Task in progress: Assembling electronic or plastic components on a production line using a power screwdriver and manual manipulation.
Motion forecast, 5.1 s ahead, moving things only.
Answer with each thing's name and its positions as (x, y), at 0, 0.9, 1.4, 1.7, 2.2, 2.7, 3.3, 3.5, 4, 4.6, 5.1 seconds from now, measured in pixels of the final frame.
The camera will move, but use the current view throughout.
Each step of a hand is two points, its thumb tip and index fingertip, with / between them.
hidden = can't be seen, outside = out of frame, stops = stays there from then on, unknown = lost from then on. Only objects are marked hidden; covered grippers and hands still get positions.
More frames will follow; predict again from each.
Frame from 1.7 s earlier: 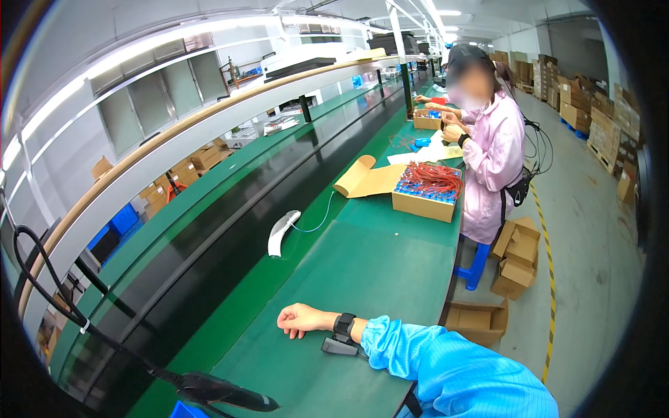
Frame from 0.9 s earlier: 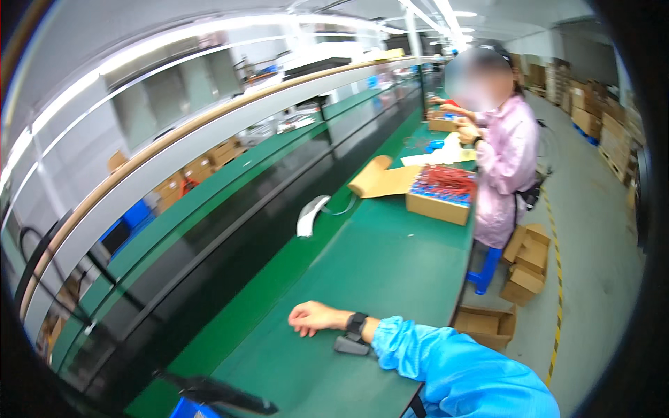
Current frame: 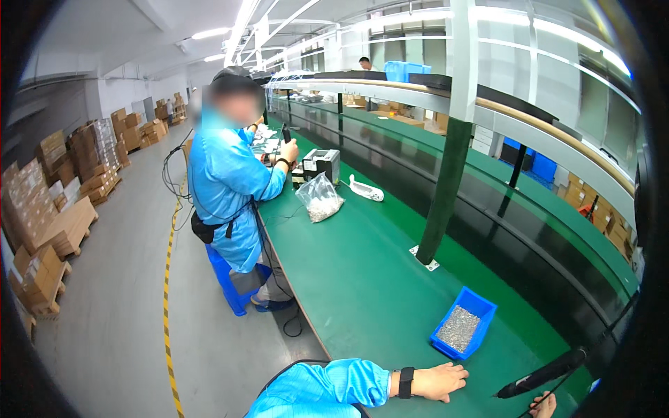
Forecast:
left hand: (442, 400)/(460, 384) (436, 400)/(455, 384) (438, 399)/(456, 383) (442, 398)/(464, 379) (463, 390)/(487, 363) (462, 375)/(488, 364) (549, 363)/(574, 331) (539, 385)/(567, 315) (474, 359)/(516, 264) (501, 340)/(513, 260) (488, 376)/(509, 283)
right hand: (546, 395)/(546, 392) (543, 397)/(541, 399) (538, 402)/(539, 399) (542, 397)/(539, 396) (538, 401)/(539, 397) (541, 398)/(541, 397) (542, 396)/(539, 397) (544, 399)/(540, 401) (531, 382)/(530, 362) (534, 390)/(548, 299) (566, 357)/(584, 326)

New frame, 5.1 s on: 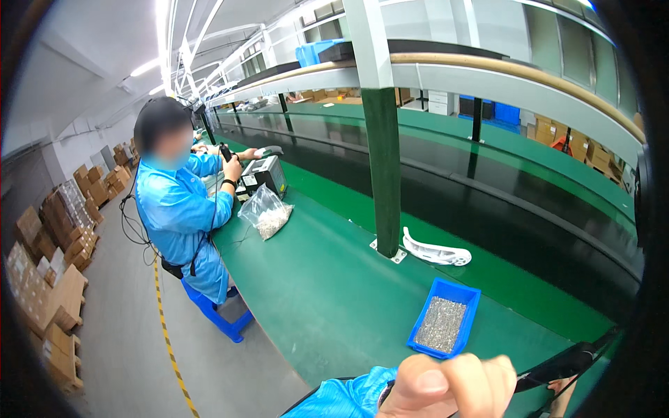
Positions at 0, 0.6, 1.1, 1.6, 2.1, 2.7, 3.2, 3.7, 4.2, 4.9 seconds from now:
left hand: outside/(417, 365) (528, 414)/(561, 379) (520, 390)/(557, 346) unknown
right hand: (556, 400)/(577, 382) (574, 349)/(579, 348) (564, 364)/(561, 364) (556, 366)/(553, 364) (554, 362)/(550, 361) (553, 363)/(550, 361) (555, 361)/(552, 359) (554, 364)/(551, 363) (556, 364)/(553, 363) (566, 365)/(563, 360)

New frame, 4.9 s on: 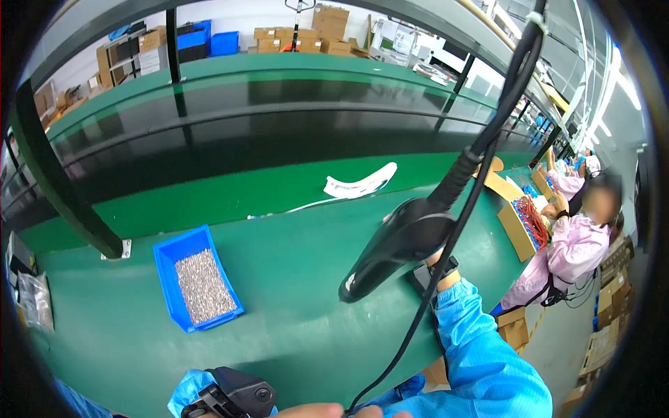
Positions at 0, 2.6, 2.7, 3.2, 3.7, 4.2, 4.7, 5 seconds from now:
left hand: outside outside outside (306, 415)/(305, 403) (325, 384)/(323, 377) (349, 347)/(346, 344) (301, 374)/(299, 374) (276, 416)/(275, 416)
right hand: (398, 220)/(390, 218) (375, 218)/(368, 219) (372, 216)/(366, 218) (366, 217)/(360, 218) (368, 216)/(361, 218) (371, 220)/(365, 222) (381, 220)/(376, 221) (388, 207)/(385, 207)

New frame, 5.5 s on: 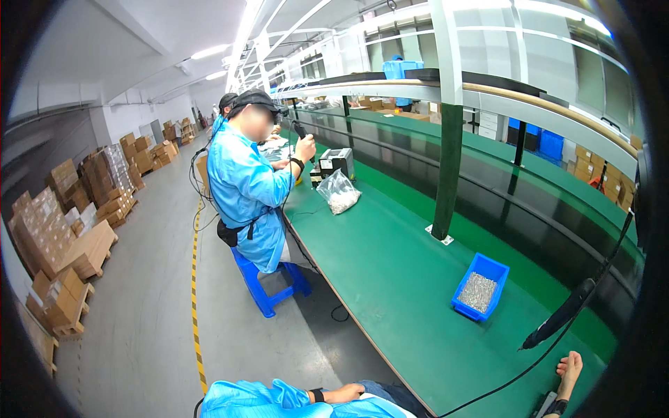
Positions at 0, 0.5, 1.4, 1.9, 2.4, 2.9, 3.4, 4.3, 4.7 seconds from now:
smartwatch with a silver strap: hidden hidden (447, 319) (512, 292) (495, 282) (499, 296) (501, 298) (479, 346) (461, 348)
left hand: (360, 396)/(358, 398) (365, 400)/(361, 400) (429, 343)/(441, 312) (504, 294)/(523, 292) (480, 275)/(503, 274) (485, 283)/(511, 288) (487, 285)/(512, 290) (492, 332)/(470, 349) (455, 347)/(462, 343)

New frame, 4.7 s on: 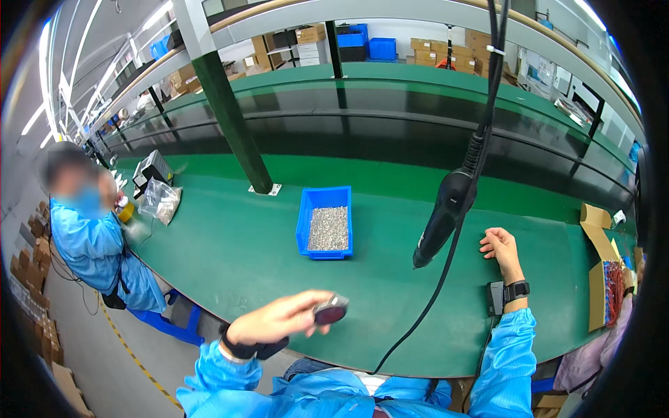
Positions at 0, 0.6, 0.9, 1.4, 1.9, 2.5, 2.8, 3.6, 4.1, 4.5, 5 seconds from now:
smartwatch with a silver strap: (330, 311) (291, 377) (288, 375) hidden hidden hidden hidden hidden hidden hidden hidden
left hand: (317, 320)/(333, 302) (289, 385)/(296, 376) (286, 379)/(290, 373) (298, 370)/(299, 365) (288, 398)/(297, 391) (298, 384)/(299, 378) (304, 389)/(310, 383) (305, 385)/(307, 386) (301, 375)/(297, 373) (319, 379)/(315, 375) (305, 381)/(306, 374)

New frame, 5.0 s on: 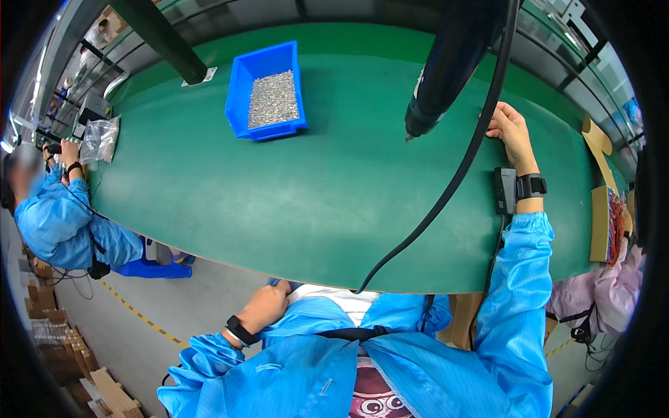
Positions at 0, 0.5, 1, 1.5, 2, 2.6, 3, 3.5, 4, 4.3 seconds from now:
left hand: (286, 299)/(286, 289) (280, 296)/(278, 291) (319, 278)/(320, 274) (348, 275)/(347, 269) (325, 269)/(327, 262) (267, 306)/(264, 304) (252, 275)/(248, 268) (257, 258)/(257, 247) (249, 303)/(263, 280) (336, 146)/(354, 132)

